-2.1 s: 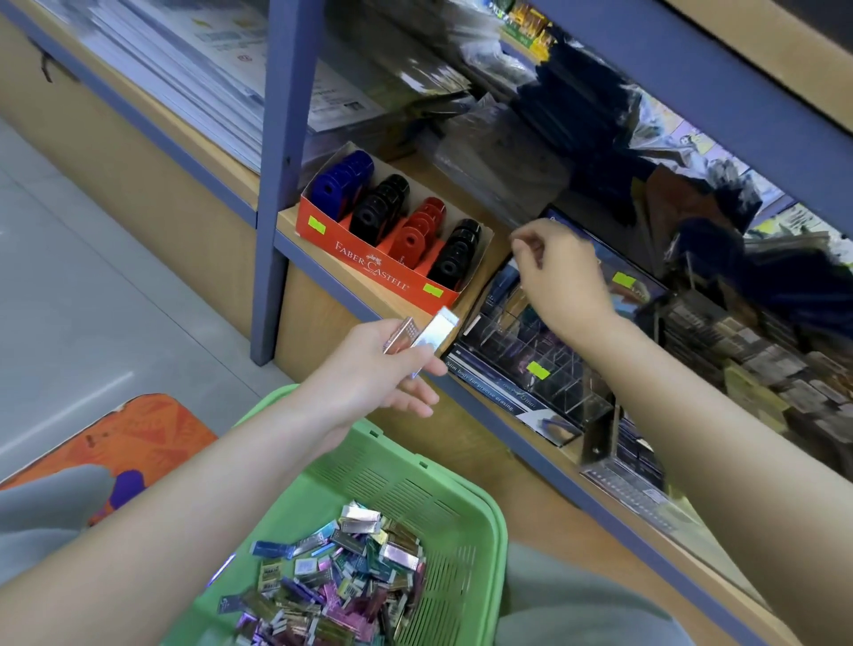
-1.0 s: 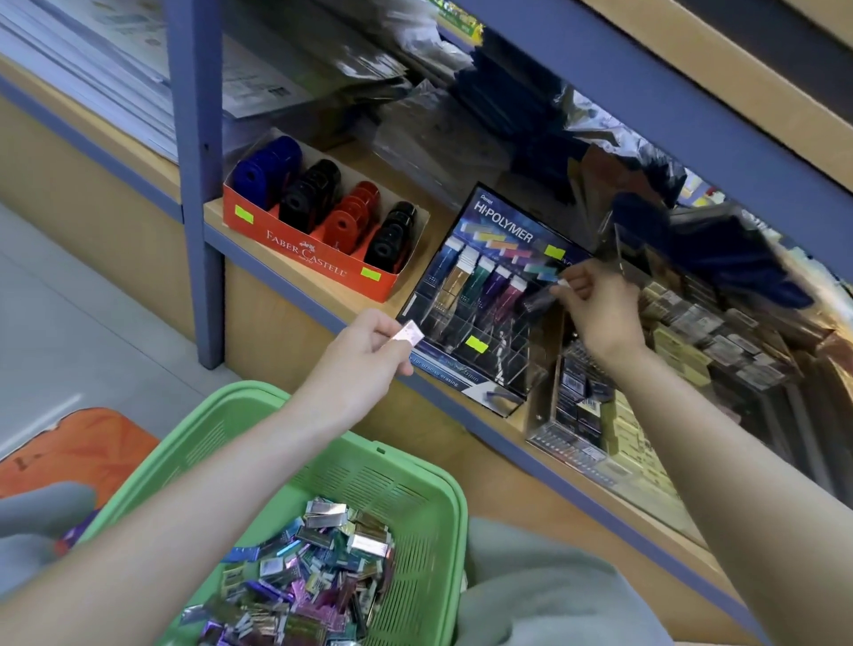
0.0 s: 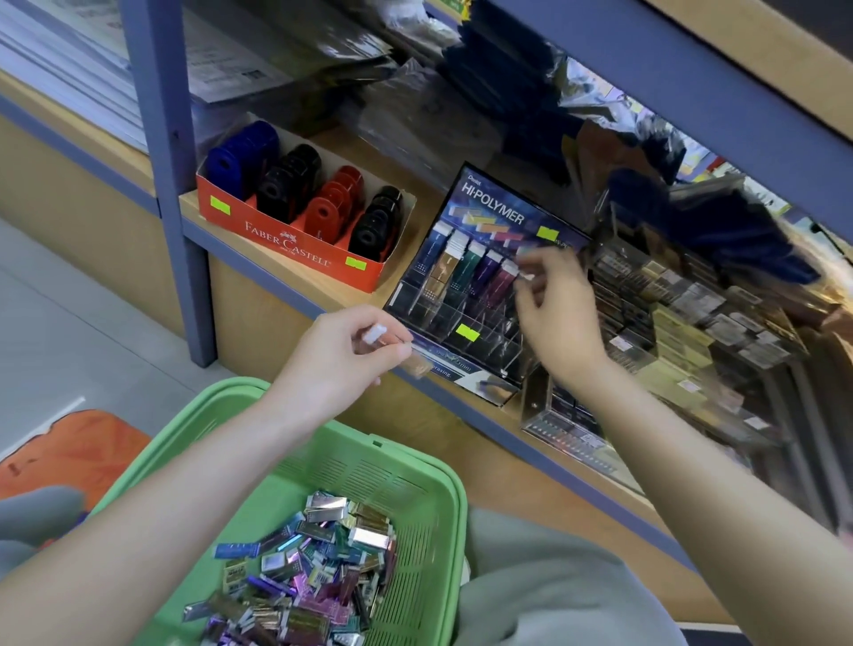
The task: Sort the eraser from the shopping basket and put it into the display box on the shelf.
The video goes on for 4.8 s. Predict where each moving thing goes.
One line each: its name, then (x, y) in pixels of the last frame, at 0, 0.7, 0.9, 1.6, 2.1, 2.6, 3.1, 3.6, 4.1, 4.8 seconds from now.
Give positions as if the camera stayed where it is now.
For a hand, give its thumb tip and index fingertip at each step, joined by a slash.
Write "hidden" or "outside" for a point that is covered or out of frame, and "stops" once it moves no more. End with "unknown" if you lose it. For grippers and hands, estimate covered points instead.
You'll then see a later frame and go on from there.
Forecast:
rose-gold slim eraser: (397, 350) (475, 359) (514, 279) (450, 262) (441, 274) (449, 271) stops
left hand: (410, 342)/(414, 336) (427, 344)/(440, 319) (451, 322)/(463, 280) (426, 323)/(440, 284) (421, 325)/(437, 283) (238, 451)/(245, 419) (134, 525)/(124, 473) (128, 525)/(115, 479) (116, 533)/(112, 488) (254, 504)/(254, 525)
right hand: (521, 281)/(514, 255) (475, 357)/(472, 348) (524, 259)/(516, 260) (455, 245)/(462, 234) (451, 257)/(451, 239) (394, 399)/(392, 389) (270, 589)/(284, 548) (262, 628)/(271, 574) (276, 616)/(281, 596) (239, 544)/(221, 516)

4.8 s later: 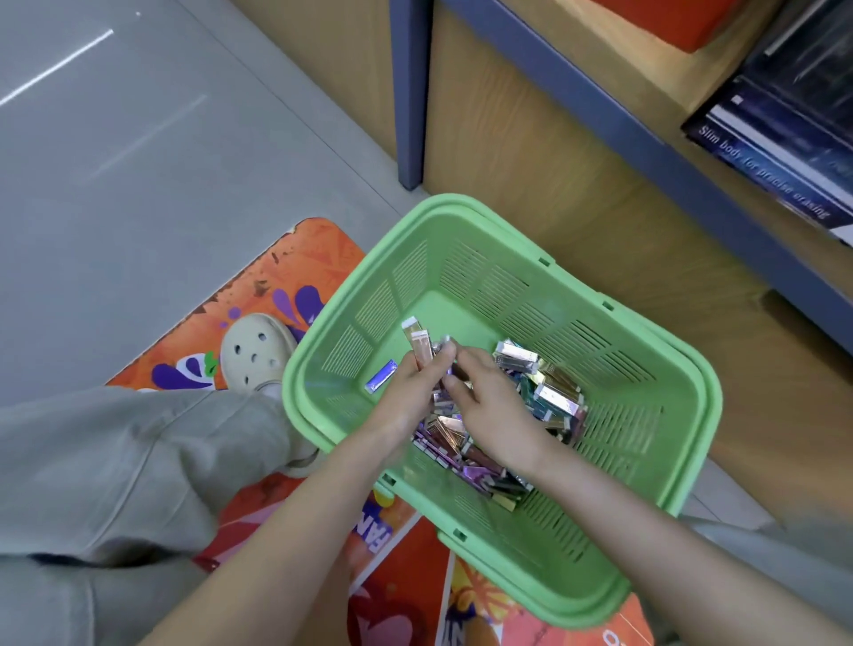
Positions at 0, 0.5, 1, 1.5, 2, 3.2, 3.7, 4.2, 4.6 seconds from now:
gold slim eraser: hidden hidden hidden hidden (514, 368) outside outside outside outside
blue slim eraser: hidden hidden hidden hidden (479, 360) (723, 253) (738, 167) (761, 154) (757, 151)
pink slim eraser: hidden hidden hidden hidden (492, 390) (755, 281) (770, 191) (795, 171) (790, 159)
copper slim eraser: (418, 342) (401, 347) (407, 350) (419, 365) (446, 363) (662, 114) (649, 45) (675, 43) (668, 36)
purple slim eraser: hidden (415, 397) (418, 403) hidden hidden (583, 279) (598, 230) (629, 224) (623, 220)
left hand: (463, 339)/(456, 358) (430, 360)/(425, 367) (433, 362)/(428, 369) (447, 381)/(435, 386) (482, 384)/(480, 387) (706, 186)/(703, 195) (706, 102)/(707, 107) (743, 84)/(736, 90) (734, 81)/(731, 83)
right hand: (444, 372)/(428, 340) (490, 420)/(492, 392) (507, 449)/(511, 407) (505, 432)/(512, 425) (491, 363)/(486, 357) outside/(762, 236) outside outside outside

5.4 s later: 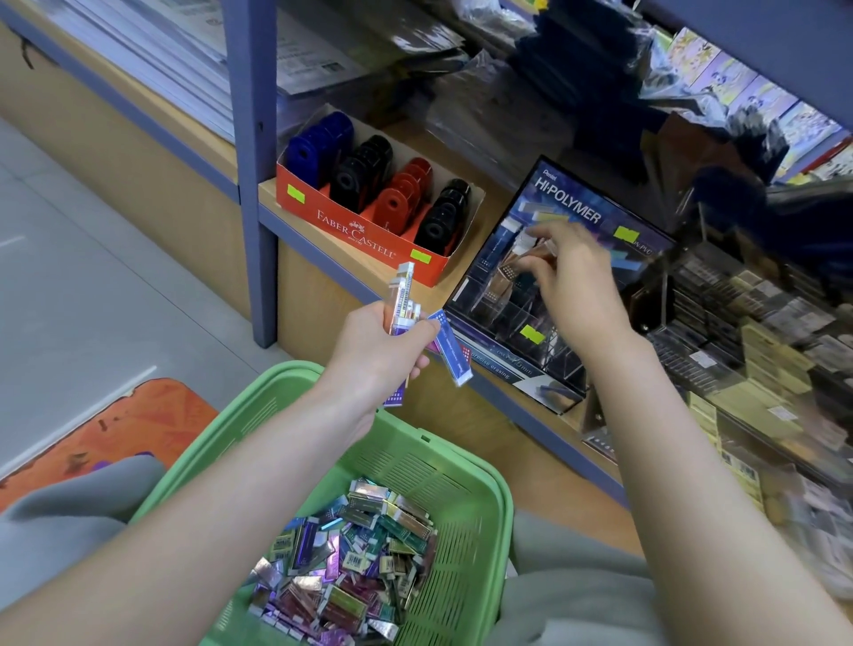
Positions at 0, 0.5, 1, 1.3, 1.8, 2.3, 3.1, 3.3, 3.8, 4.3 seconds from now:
bronze slim eraser: (521, 261) (510, 268) (502, 267) (511, 266) stops
blue slim eraser: (450, 348) (451, 345) (451, 340) (444, 328) (533, 288) (514, 233) (489, 238) (494, 246) stops
pink slim eraser: (465, 356) (465, 352) (463, 347) (459, 335) (471, 351) (455, 320) (438, 303) (440, 300) (441, 340) (610, 265)
copper slim eraser: (399, 294) (400, 291) (394, 288) (382, 281) (403, 293) (378, 276) (366, 266) (364, 270) (386, 277) (421, 305)
purple slim eraser: (396, 389) (398, 388) (395, 384) (389, 376) (399, 376) (393, 360) (387, 349) (388, 348) (393, 362) (416, 383)
left hand: (434, 317)/(432, 318) (436, 313)/(435, 315) (430, 307)/(427, 308) (424, 296)/(421, 300) (452, 314)/(443, 317) (433, 288)/(425, 294) (418, 277)/(411, 281) (416, 278)/(411, 282) (436, 294)/(434, 298) (463, 313)/(451, 332)
right hand: (525, 254)/(528, 224) (511, 267)/(515, 233) (516, 248)/(511, 231) (452, 303)/(447, 300) (541, 286)/(535, 274) (526, 210)/(524, 209) (499, 221)/(501, 214) (502, 196)/(500, 209) (429, 341)/(430, 325) (608, 267)/(628, 250)

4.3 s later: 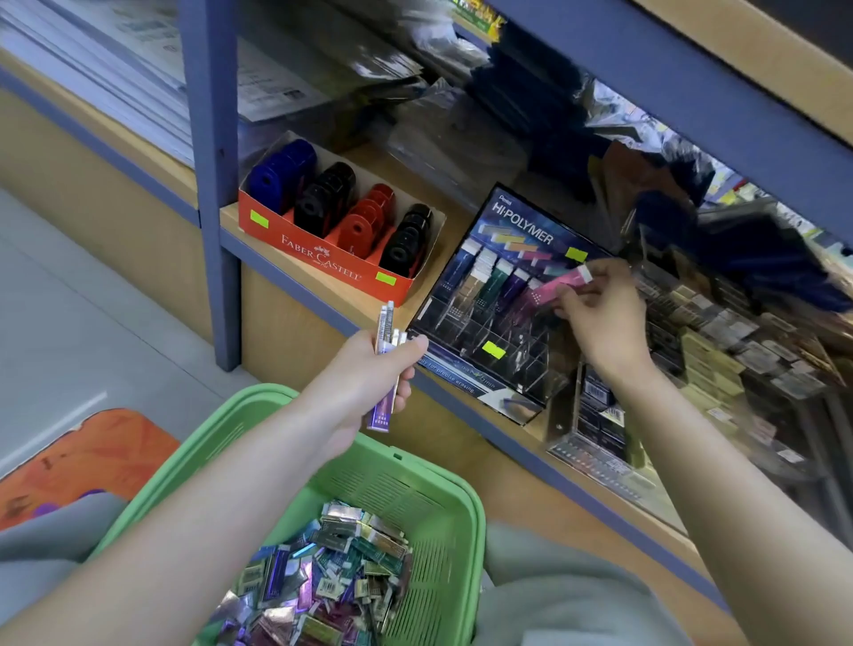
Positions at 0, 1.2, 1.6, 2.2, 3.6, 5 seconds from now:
pink slim eraser: (560, 285) hidden (527, 311) stops
yellow-gold slim eraser: hidden (429, 334) (438, 334) (439, 358) (462, 295) hidden
yellow-gold slim eraser: hidden (401, 393) (396, 387) (388, 324) (388, 343) (476, 279)
copper slim eraser: (385, 328) (396, 336) (387, 332) (365, 310) (362, 315) (375, 333)
purple slim eraser: (382, 404) (369, 419) (363, 416) (357, 402) (367, 384) (374, 408)
left hand: (426, 334)/(415, 352) (436, 343)/(427, 341) (423, 334)/(428, 341) (409, 321)/(407, 316) (392, 328)/(403, 328) (414, 332)/(416, 356)
right hand: (559, 286)/(575, 271) (495, 282)/(481, 285) (465, 326)/(461, 323) (428, 360)/(429, 355) (475, 280)/(473, 263) (483, 261)/(477, 239)

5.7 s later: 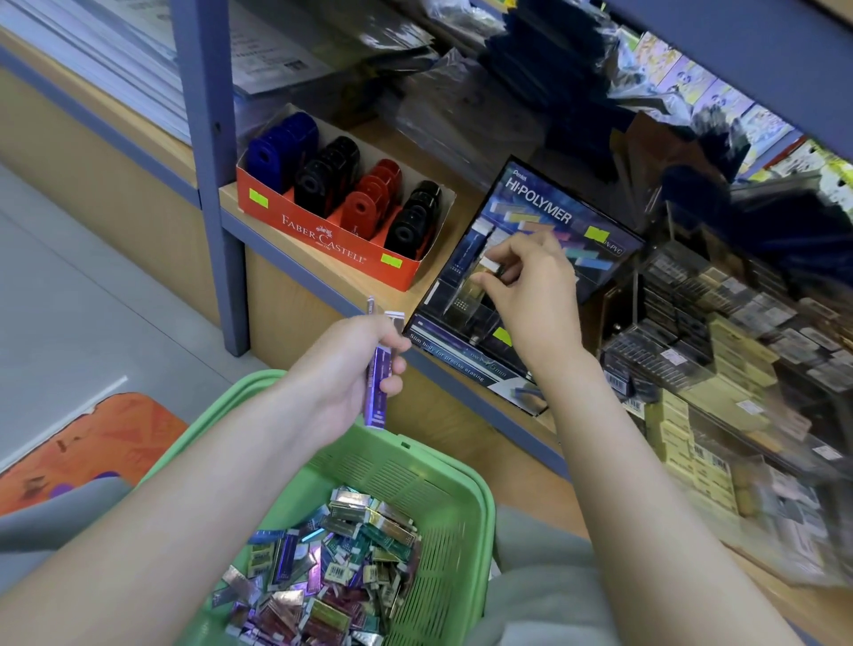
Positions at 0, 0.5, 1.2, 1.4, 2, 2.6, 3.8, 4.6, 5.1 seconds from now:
rose-gold slim eraser: (395, 321) (415, 344) (430, 366) (460, 338) (579, 296) (483, 282) (483, 276) hidden hidden
copper slim eraser: (372, 309) (391, 325) (397, 317) (419, 320) (425, 335) (422, 331) (417, 328) (477, 284) (481, 287)
purple slim eraser: (377, 388) (356, 419) (343, 427) (348, 433) (352, 426) (354, 424) hidden (379, 396) (376, 350)
left hand: (403, 346)/(409, 335) (420, 332)/(428, 336) (419, 316)/(430, 346) (410, 316)/(408, 354) (414, 320)/(424, 347) (408, 333)/(422, 344) (417, 323)/(420, 321) (388, 331)/(399, 314) (368, 297)/(385, 274)
right hand: (477, 273)/(487, 261) (491, 257)/(484, 254) (417, 375)/(421, 375) (452, 335)/(450, 349) (581, 284)/(600, 274) (488, 261)/(503, 257) (449, 303)/(438, 303) (498, 259)/(493, 242) (454, 300)/(435, 324)

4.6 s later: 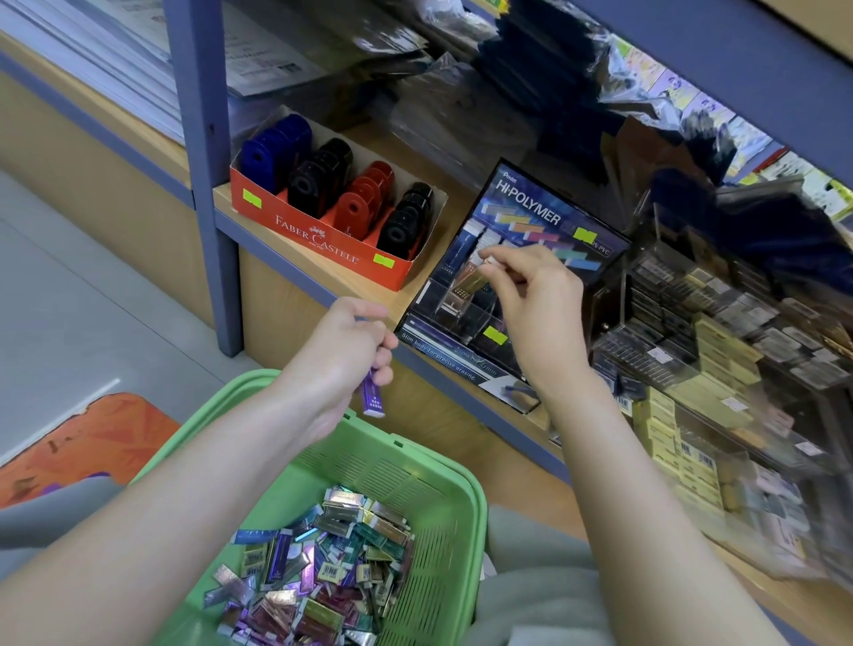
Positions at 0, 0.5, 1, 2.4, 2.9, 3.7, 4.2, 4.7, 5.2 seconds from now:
purple slim eraser: (371, 394) (367, 348) (414, 328) (531, 269) (522, 271) (531, 271) (531, 271) hidden hidden
left hand: (379, 330)/(390, 314) (360, 297)/(376, 273) (399, 310)/(403, 307) (482, 296)/(497, 253) (482, 296)/(499, 252) (343, 389)/(358, 361) (174, 478)/(172, 416) (166, 488)/(160, 443) (146, 503)/(153, 453)
right hand: (487, 260)/(482, 243) (444, 300)/(426, 324) (434, 331)/(427, 332) (547, 243)/(551, 244) (527, 261)/(533, 254) (473, 340)/(469, 330) (316, 552)/(312, 524) (247, 644)/(267, 583) (266, 616)/(257, 597)

